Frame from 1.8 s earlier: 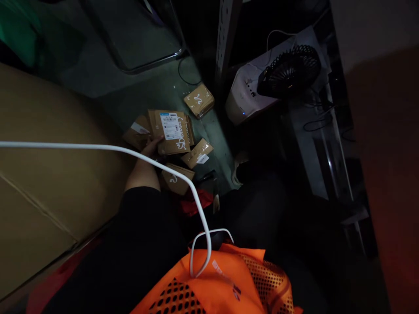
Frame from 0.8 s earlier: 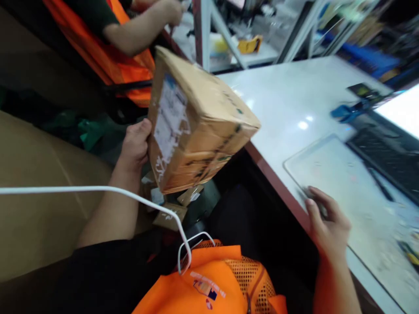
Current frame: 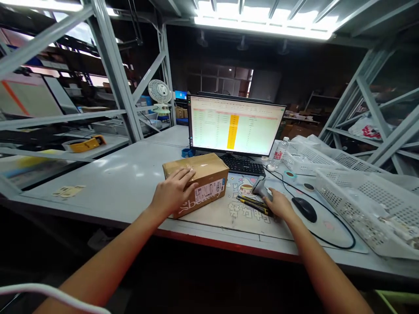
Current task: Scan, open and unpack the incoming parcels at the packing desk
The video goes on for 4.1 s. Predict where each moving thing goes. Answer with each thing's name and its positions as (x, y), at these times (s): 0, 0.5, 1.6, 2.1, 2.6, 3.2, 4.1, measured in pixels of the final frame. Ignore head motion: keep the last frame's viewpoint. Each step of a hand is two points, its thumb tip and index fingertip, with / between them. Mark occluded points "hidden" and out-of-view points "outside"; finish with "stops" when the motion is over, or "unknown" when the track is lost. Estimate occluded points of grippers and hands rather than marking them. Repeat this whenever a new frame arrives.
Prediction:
brown cardboard parcel with shipping label: (196, 182) (198, 182) (185, 186) stops
grey handheld barcode scanner: (263, 191) (259, 196) (267, 187) (273, 192) stops
yellow and black utility knife: (253, 203) (253, 203) (253, 203) (253, 203) (253, 203) (241, 196) (223, 170)
left hand: (196, 184)/(196, 173) (196, 186)/(196, 174) (170, 192)/(172, 179) (166, 202)/(163, 189) (165, 201)/(162, 191) (136, 158)/(150, 157) (166, 164)/(166, 162)
right hand: (265, 197)/(269, 188) (259, 205)/(263, 204) (268, 193)/(273, 193) (246, 178)/(251, 170) (244, 180)/(249, 169) (238, 203)/(239, 196) (219, 170)/(222, 171)

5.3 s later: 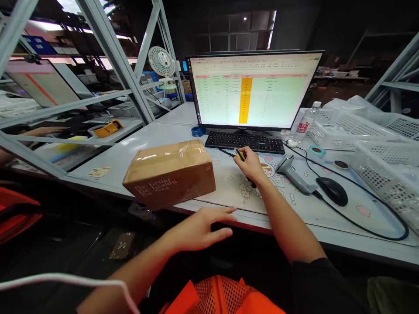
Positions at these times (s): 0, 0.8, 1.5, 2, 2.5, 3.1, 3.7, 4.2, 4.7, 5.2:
brown cardboard parcel with shipping label: (170, 174) (176, 168) (177, 169) (177, 169) (176, 169) (174, 169) (182, 177) (177, 171) (172, 173) (177, 173)
yellow and black utility knife: (243, 159) (232, 156) (222, 158) (218, 156) (235, 173) (239, 171) (166, 129) (230, 129) (255, 174) (248, 183)
left hand: (229, 228)/(235, 213) (169, 146)/(166, 142) (170, 146)/(168, 146) (171, 146)/(168, 147) unknown
right hand: (234, 157)/(236, 154) (225, 157)/(224, 152) (213, 156)/(212, 153) (211, 157)/(209, 155) (226, 176)/(225, 168) (232, 172)/(226, 162) (147, 153)/(149, 154) (211, 148)/(208, 151) (249, 178)/(247, 178) (176, 147)/(188, 149)

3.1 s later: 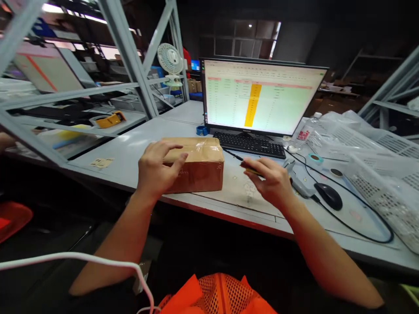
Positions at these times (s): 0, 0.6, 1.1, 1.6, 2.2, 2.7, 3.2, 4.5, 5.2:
brown cardboard parcel with shipping label: (191, 164) (192, 173) (188, 167) (184, 168) (188, 170) (187, 167) (190, 168) (180, 177) (181, 178)
yellow and black utility knife: (252, 170) (182, 126) (242, 131) (259, 175) (253, 183) stops
left hand: (192, 158)/(190, 154) (197, 171)/(189, 161) (198, 172)/(192, 159) (195, 170)/(189, 157) (198, 168)/(190, 163) (196, 175)/(188, 166) (187, 150)/(179, 150) (153, 195)/(156, 198) (164, 195)/(159, 199)
right hand: (244, 171)/(238, 162) (160, 147)/(160, 148) (221, 148)/(217, 151) (253, 179)/(251, 180) (187, 144)/(198, 147) (195, 123)/(203, 129) (193, 124)/(202, 131) (189, 133)/(204, 141) (181, 135)/(202, 145)

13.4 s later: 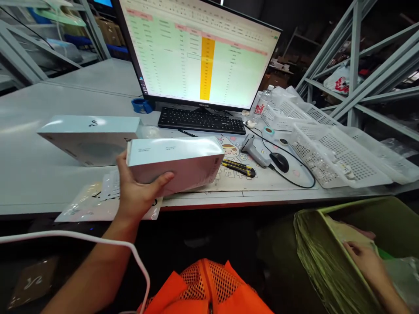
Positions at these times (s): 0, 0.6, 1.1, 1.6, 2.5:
grey handheld barcode scanner: (254, 151) (254, 151) (251, 151) (252, 147) (267, 159)
pale blue-white product box: (175, 163) (186, 162) (185, 156) (190, 165) hidden
left hand: (172, 173)/(138, 148) (177, 159)/(153, 146) (178, 156)/(146, 140) (180, 170)/(147, 145) (178, 197)/(176, 168)
right hand: (339, 241)/(345, 240) (278, 162)/(279, 155) (252, 162)/(255, 163) (251, 156)/(253, 155) unknown

